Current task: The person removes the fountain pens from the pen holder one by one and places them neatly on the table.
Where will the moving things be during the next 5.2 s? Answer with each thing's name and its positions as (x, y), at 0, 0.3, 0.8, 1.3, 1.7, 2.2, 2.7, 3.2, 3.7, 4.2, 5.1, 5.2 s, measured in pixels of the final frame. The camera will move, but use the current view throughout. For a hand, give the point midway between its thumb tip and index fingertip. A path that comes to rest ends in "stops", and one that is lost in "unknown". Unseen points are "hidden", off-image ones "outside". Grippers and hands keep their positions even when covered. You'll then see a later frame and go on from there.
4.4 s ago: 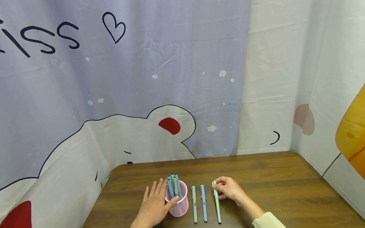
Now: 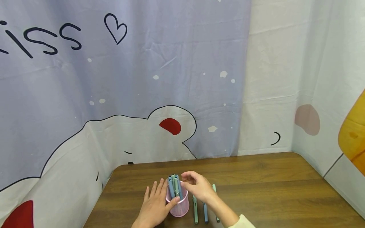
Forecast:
light green fountain pen: (176, 187) (176, 187) (176, 187) (176, 187) (176, 190) (176, 190) (177, 192) (178, 193) (180, 184) (190, 176) (214, 182) (216, 187)
right hand: (179, 179) (177, 179) (175, 180) (174, 180) (172, 181) (173, 183) (172, 185) (174, 187) (178, 174) (187, 160) (208, 166) (210, 167)

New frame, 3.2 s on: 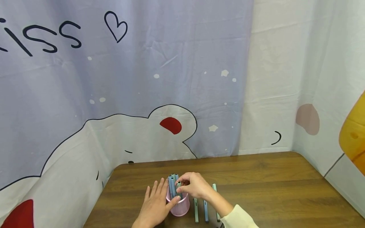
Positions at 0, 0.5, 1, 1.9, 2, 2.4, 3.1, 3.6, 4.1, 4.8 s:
light green fountain pen: (179, 192) (181, 184) (191, 175) (215, 182) (217, 187) (222, 191) (227, 197) (228, 200) stops
right hand: (175, 187) (178, 174) (188, 159) (209, 166) (210, 166) (215, 170) (219, 176) (221, 179) (221, 180) (220, 182)

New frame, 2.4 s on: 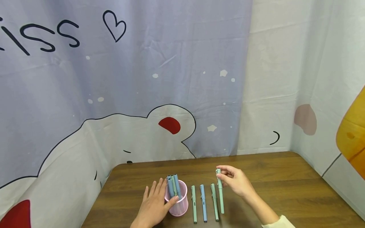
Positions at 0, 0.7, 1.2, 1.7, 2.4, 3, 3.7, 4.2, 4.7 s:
light green fountain pen: (221, 191) (225, 197) (227, 200) (227, 201) (226, 201) stops
right hand: (214, 170) (218, 175) (220, 179) (219, 180) stops

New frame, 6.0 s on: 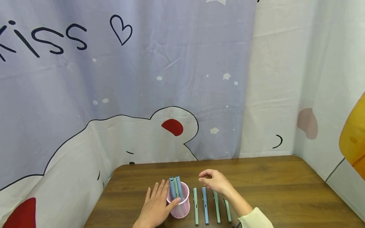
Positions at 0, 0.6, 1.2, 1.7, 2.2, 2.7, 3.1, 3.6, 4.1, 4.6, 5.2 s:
light blue fountain pen: (180, 189) (180, 189) (180, 189) (180, 189) (180, 190) (180, 190) (182, 186) (186, 180) (198, 179) (209, 183) (221, 187)
right hand: (197, 177) (188, 177) (181, 176) (177, 177) (175, 179) (175, 180) (178, 175) (184, 163) (195, 161) (206, 163) (216, 166)

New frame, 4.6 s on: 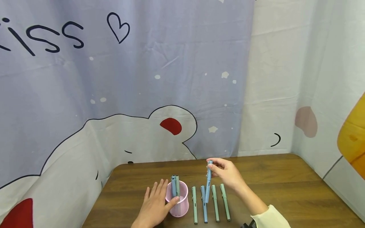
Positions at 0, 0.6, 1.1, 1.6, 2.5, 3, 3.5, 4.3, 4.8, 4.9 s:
light blue fountain pen: (208, 182) (220, 185) (228, 189) (233, 193) (239, 199) (239, 201) (239, 202) stops
right hand: (205, 163) (215, 165) (222, 168) (227, 172) (231, 178) (231, 181) (231, 183) stops

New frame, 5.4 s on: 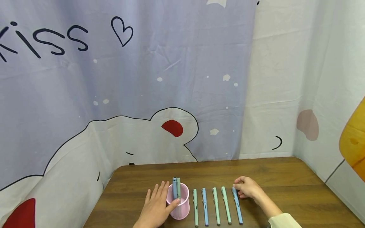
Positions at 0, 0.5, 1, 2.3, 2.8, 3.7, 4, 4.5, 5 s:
right hand: (231, 183) (221, 178) (209, 176) (184, 177) (179, 178) (176, 181) (175, 181) (176, 181) (179, 170)

